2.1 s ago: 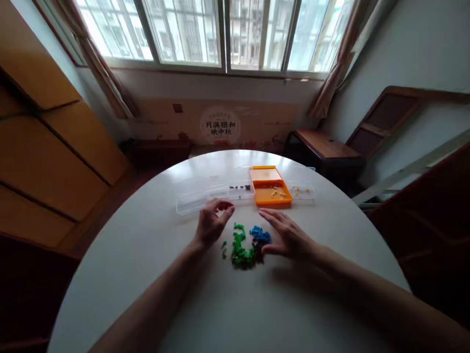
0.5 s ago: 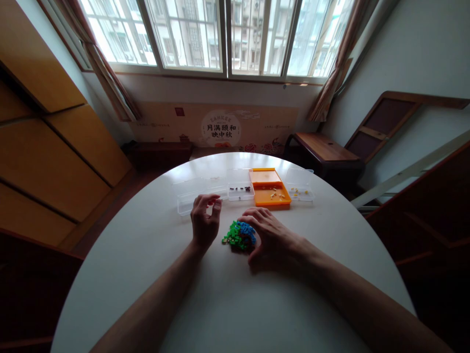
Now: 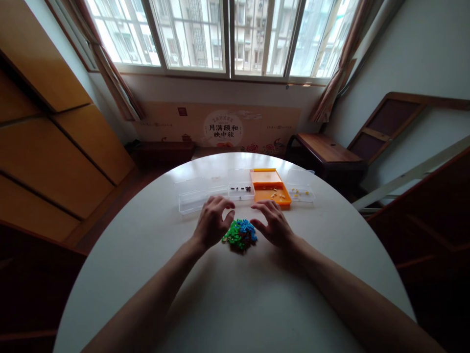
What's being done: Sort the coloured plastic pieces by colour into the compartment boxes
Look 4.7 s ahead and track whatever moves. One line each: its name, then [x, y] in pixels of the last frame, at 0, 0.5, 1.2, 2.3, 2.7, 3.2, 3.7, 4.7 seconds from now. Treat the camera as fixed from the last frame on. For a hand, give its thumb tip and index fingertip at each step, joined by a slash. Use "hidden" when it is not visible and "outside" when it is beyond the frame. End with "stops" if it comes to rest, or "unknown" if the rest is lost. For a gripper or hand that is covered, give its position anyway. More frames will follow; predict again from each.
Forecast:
long dark brown piece: hidden hidden [225, 255] [225, 255] [225, 255] [225, 255] [231, 232] [240, 201]
green plastic piece: hidden hidden [228, 275] [228, 275] [229, 261] [230, 245] stops
left hand: [232, 213]/[233, 213] [236, 233]/[239, 232] [237, 224]/[239, 224] [220, 220]/[224, 220] [220, 222]/[224, 221] [215, 243]/[223, 241] [224, 252]/[225, 253] [226, 229]/[226, 230]
right hand: [250, 221]/[251, 209] [251, 220]/[250, 211] [247, 226]/[244, 220] [246, 203]/[244, 200] [226, 269]/[224, 273] [240, 246]/[236, 249] [240, 244]/[237, 247] [241, 202]/[242, 204]

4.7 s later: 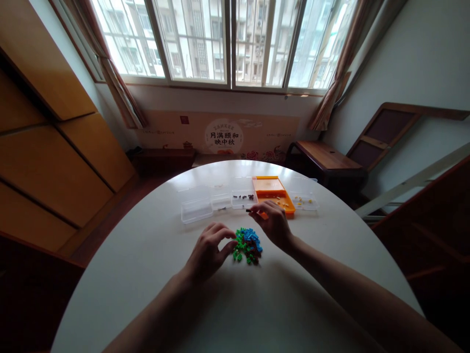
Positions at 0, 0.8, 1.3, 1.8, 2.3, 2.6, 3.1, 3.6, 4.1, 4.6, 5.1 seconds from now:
long dark brown piece: [248, 211] [247, 196] stops
small green plastic piece: hidden hidden hidden [240, 236] [234, 213] [226, 195] [229, 198] stops
long green plastic piece: hidden hidden hidden hidden hidden hidden hidden hidden [236, 241] [216, 219] [200, 202]
left hand: [236, 241]/[235, 241] [223, 240]/[234, 236] [230, 237]/[232, 241] [238, 236]/[238, 239] [223, 230]/[227, 228] [223, 231]/[226, 230] [218, 230]/[223, 227] [224, 231]/[227, 230] [241, 242]/[239, 241] [216, 215]/[215, 214] [194, 205]/[192, 197]
right hand: [250, 213]/[251, 214] [258, 220]/[253, 219] [254, 227]/[249, 226] [244, 238]/[243, 240] [238, 211]/[238, 215] [229, 193]/[227, 194] [238, 231]/[232, 228] [236, 247]/[234, 239] [236, 244]/[236, 241] [243, 236]/[240, 236] [247, 232]/[244, 233]

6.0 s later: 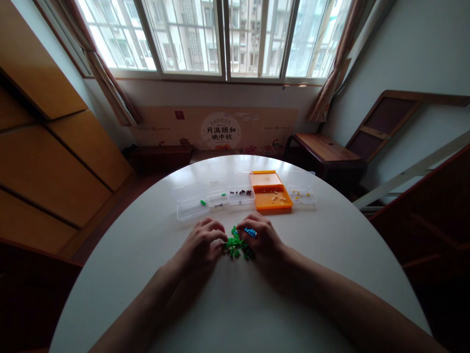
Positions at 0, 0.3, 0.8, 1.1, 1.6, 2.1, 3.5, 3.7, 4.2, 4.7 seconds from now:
small green plastic piece: hidden hidden [232, 235] [219, 228] [199, 218] [181, 208] stops
left hand: [221, 245]/[227, 245] [222, 242]/[226, 245] [232, 237]/[232, 238] [199, 209]/[199, 207] [204, 214]/[206, 213] [221, 227]/[224, 225] [207, 216]/[209, 214] [215, 224]/[218, 222] [226, 233]/[227, 232] [230, 234]/[231, 232]
right hand: [240, 231]/[237, 233] [239, 235]/[235, 236] [234, 239]/[232, 238] [234, 238]/[232, 238] [244, 244]/[239, 242] [239, 239]/[236, 241] [241, 251]/[236, 249] [238, 256]/[237, 253] [233, 239]/[235, 240] [234, 235]/[235, 229]

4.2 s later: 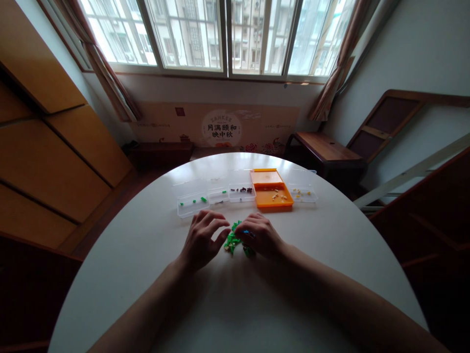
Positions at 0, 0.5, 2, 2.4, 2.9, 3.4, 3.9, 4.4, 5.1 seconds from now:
small green plastic piece: hidden [234, 228] [181, 205] stops
small green plastic piece: hidden hidden hidden hidden hidden hidden [240, 221] [236, 224] [214, 211]
left hand: [228, 229]/[229, 228] [232, 231]/[232, 229] [225, 241]/[231, 237] [216, 236]/[221, 236] [220, 237]/[223, 238] [219, 236]/[222, 237] [222, 235]/[223, 236] [231, 232]/[233, 226] [212, 212]/[212, 211]
right hand: [235, 235]/[237, 237] [236, 231]/[236, 226] [241, 227]/[240, 227] [233, 246]/[227, 242] [235, 246]/[232, 242] [242, 233]/[239, 232] [241, 227]/[241, 222] [239, 227]/[238, 225] [244, 226]/[240, 223]

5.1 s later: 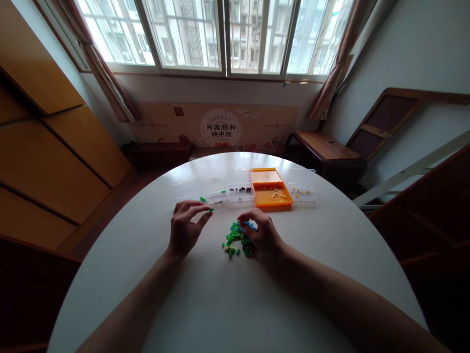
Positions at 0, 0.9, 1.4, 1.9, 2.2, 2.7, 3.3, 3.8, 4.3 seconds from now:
small green plastic piece: [211, 210] hidden hidden [198, 202] stops
left hand: [210, 212]/[210, 210] [204, 210]/[204, 209] [205, 211]/[206, 210] [208, 213]/[209, 213] [224, 224]/[223, 222] [230, 229]/[231, 227] [191, 202]/[187, 199] [200, 209]/[200, 207] [203, 210]/[202, 209]
right hand: [243, 225]/[238, 222] [243, 239]/[242, 235] [240, 230]/[240, 231] [243, 222]/[240, 219] [238, 226]/[237, 223] [233, 231]/[235, 227] [246, 224]/[241, 220] [244, 242]/[241, 238] [241, 240]/[238, 238]

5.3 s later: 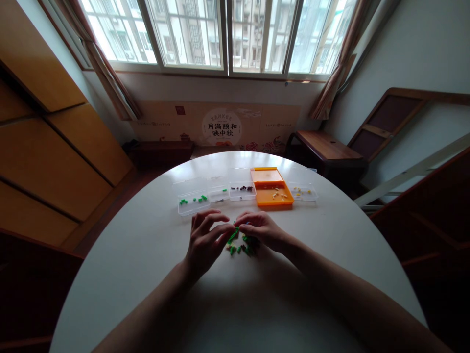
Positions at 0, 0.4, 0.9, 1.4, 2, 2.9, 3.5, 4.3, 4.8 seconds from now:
left hand: [233, 229]/[234, 230] [205, 206]/[203, 206] [196, 203]/[196, 201] [202, 207]/[204, 205] [210, 211]/[211, 210] [230, 225]/[229, 224] [198, 205]/[198, 201] [215, 214]/[216, 213] [216, 214]/[217, 214]
right hand: [239, 230]/[234, 229] [247, 223]/[243, 219] [248, 222]/[243, 222] [236, 241]/[233, 239] [242, 223]/[239, 224] [241, 223]/[237, 224] [238, 238]/[235, 234] [235, 239]/[235, 236] [234, 235]/[235, 238]

